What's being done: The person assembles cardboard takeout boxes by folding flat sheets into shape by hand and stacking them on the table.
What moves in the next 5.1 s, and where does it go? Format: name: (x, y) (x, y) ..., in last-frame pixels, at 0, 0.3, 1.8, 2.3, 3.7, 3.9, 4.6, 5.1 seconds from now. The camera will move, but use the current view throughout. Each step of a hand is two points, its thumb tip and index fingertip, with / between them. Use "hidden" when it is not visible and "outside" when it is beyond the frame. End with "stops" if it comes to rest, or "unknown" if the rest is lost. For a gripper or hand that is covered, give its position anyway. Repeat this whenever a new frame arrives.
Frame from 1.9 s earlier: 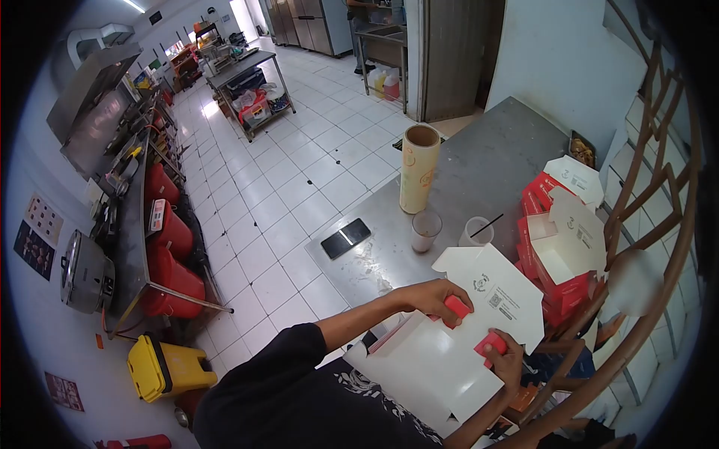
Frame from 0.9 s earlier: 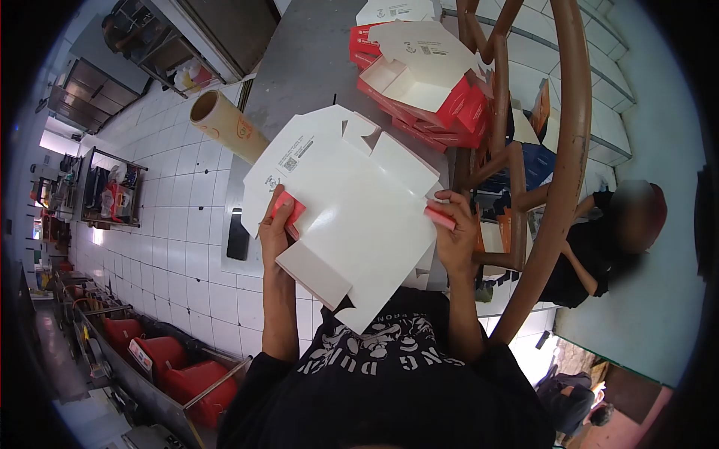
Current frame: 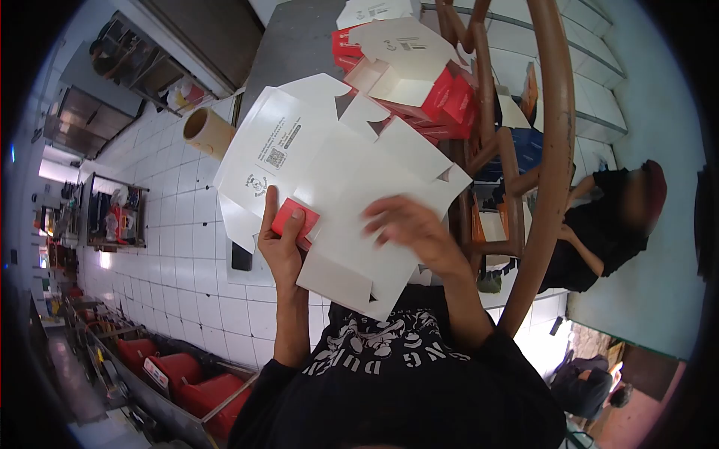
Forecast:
stack of flat white cardboard box blanks: (337, 191) (332, 204) (308, 189) (286, 161) (292, 161) (305, 160) (298, 161) (315, 162)
left hand: (299, 210)/(274, 190) (291, 215)/(268, 193) (272, 216)/(251, 192) (226, 189)/(208, 173) (212, 196)/(214, 182) (220, 194)/(220, 178) (214, 200)/(218, 180) (229, 198)/(232, 176)
right hand: (387, 231)/(372, 208) (454, 135)/(464, 117) (430, 137)/(448, 104) (325, 335)/(297, 302) (436, 189)/(431, 183) (423, 191)/(428, 167) (462, 166)/(457, 161) (441, 131)/(433, 119)

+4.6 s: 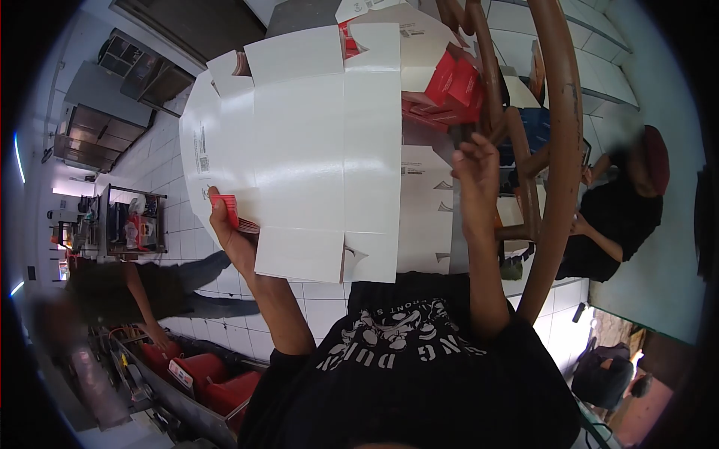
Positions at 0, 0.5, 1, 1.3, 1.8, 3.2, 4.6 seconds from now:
stack of flat white cardboard box blanks: (299, 157) (314, 157) (314, 163) (298, 153) (308, 152) (405, 212) hidden
red and white cardboard takeout box: hidden hidden hidden hidden hidden (402, 210) (386, 174)
left hand: (217, 201)/(222, 182) (231, 199)/(236, 177) (228, 197)/(238, 176) (220, 195)/(234, 174) (223, 206)/(233, 182) (372, 238)/(353, 226) (323, 221)/(333, 210)
right hand: (468, 149)/(463, 145) (438, 113)/(431, 101) (479, 121)/(466, 118) (399, 217)/(405, 164) (377, 219)/(373, 204) (445, 225)/(462, 208) (474, 202)/(469, 184)

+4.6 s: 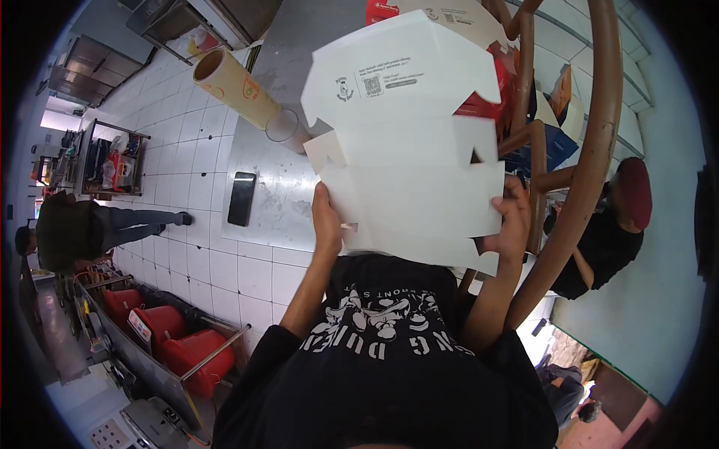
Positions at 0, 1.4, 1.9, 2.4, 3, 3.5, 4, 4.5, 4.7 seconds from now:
red and white cardboard takeout box: (407, 152) (321, 144) (283, 134) (272, 137) (273, 112) (281, 115) (289, 107) (401, 165) (395, 151)
left hand: (326, 186)/(337, 176) (282, 170)/(301, 158) (282, 173)/(293, 162) (282, 174)/(305, 174) (329, 180)/(294, 151) (330, 170)/(303, 157) (332, 166)/(302, 143) (407, 210)/(391, 147) (408, 202)/(403, 155)
right hand: (492, 200)/(491, 182) (407, 204)/(409, 187) (390, 209)/(409, 158) (372, 196)/(379, 158) (350, 211)/(352, 168) (372, 193)/(382, 165) (378, 206)/(371, 167) (414, 212)/(416, 148) (406, 229)/(416, 149)

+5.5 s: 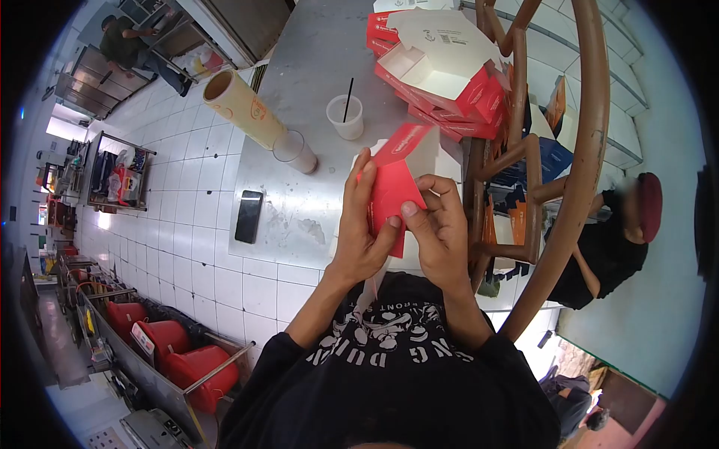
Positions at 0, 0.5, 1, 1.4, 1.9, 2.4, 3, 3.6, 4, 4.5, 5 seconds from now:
red and white cardboard takeout box: (399, 196) (400, 202) (399, 171) (380, 162) (358, 158) (361, 145) (411, 139) (396, 139) (364, 160) (407, 145) (415, 185)
left hand: (392, 213)/(367, 158) (387, 211)/(363, 160) (340, 192)/(333, 152) (307, 175)/(301, 148) (306, 165)/(277, 142) (279, 166)/(278, 145) (372, 186)/(342, 159) (386, 198)/(339, 159) (276, 157)/(304, 137) (286, 160)/(299, 138) (407, 258)/(403, 212)
right hand: (407, 206)/(410, 185) (408, 199)/(416, 194) (391, 219)/(380, 203) (426, 206)/(447, 170) (428, 227)/(429, 182) (397, 219)/(383, 207) (410, 193)/(418, 176) (400, 196)/(396, 181) (397, 232)/(388, 226) (446, 200)/(442, 184) (472, 171)/(449, 151)

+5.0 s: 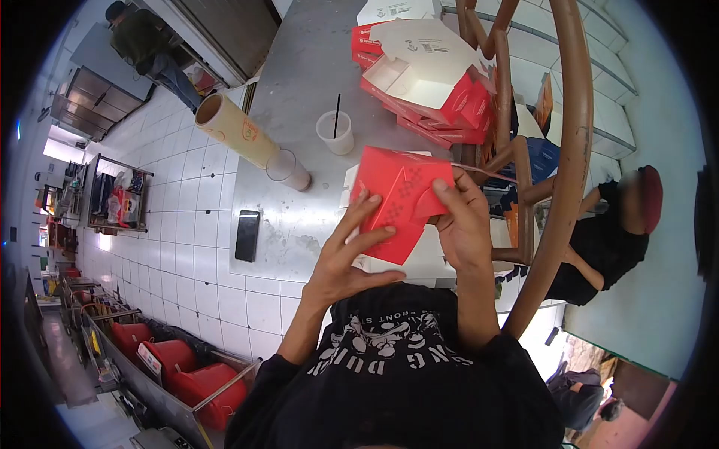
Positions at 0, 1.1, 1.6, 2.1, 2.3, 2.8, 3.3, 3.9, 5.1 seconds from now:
red and white cardboard takeout box: (404, 196) (407, 205) (426, 216) (376, 205) (378, 211) (378, 90) (397, 47) stops
red and white cardboard takeout box: hidden hidden hidden hidden hidden (408, 224) (403, 219) (398, 218) (316, 195)
left hand: (398, 269)/(389, 225) (373, 235)/(367, 185) (376, 227)/(362, 186) (333, 219)/(315, 181) (332, 220)/(317, 178) (284, 203)/(293, 189) (363, 246)/(347, 228) (367, 243)/(358, 222) (297, 240)/(313, 219)
right hand: (455, 180)/(432, 162) (395, 216)/(396, 192) (395, 229)/(400, 202) (449, 192)/(463, 167) (432, 213)/(441, 175) (429, 123)/(444, 106) (430, 201)/(446, 186) (437, 236)/(442, 219) (412, 220)/(425, 176)

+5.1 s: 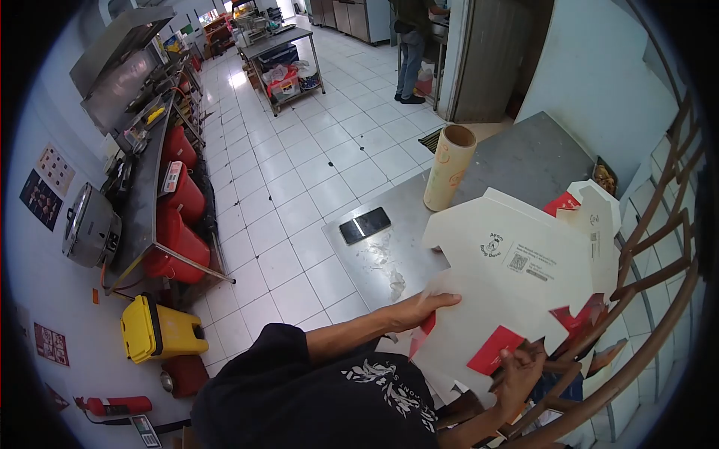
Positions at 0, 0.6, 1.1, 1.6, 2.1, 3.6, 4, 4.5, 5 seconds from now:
red and white cardboard takeout box: (500, 292) (488, 242) (474, 241) (466, 236) (497, 239) (487, 234) (500, 242) (495, 242) (511, 311)
left hand: (460, 299)/(467, 294) (460, 271)/(462, 280) (447, 250)/(460, 250) (447, 256)/(460, 267) (492, 316)/(485, 283) (486, 306)/(470, 265) (490, 305)/(477, 279) (492, 296)/(477, 252) (495, 351)/(516, 317)
right hand: (504, 353)/(531, 337) (498, 339)/(516, 329) (489, 343)/(514, 317) (485, 329)/(513, 308) (473, 331)/(503, 310) (485, 332)/(501, 320) (484, 325)/(504, 316) (493, 334)/(515, 312) (501, 359)/(515, 319)

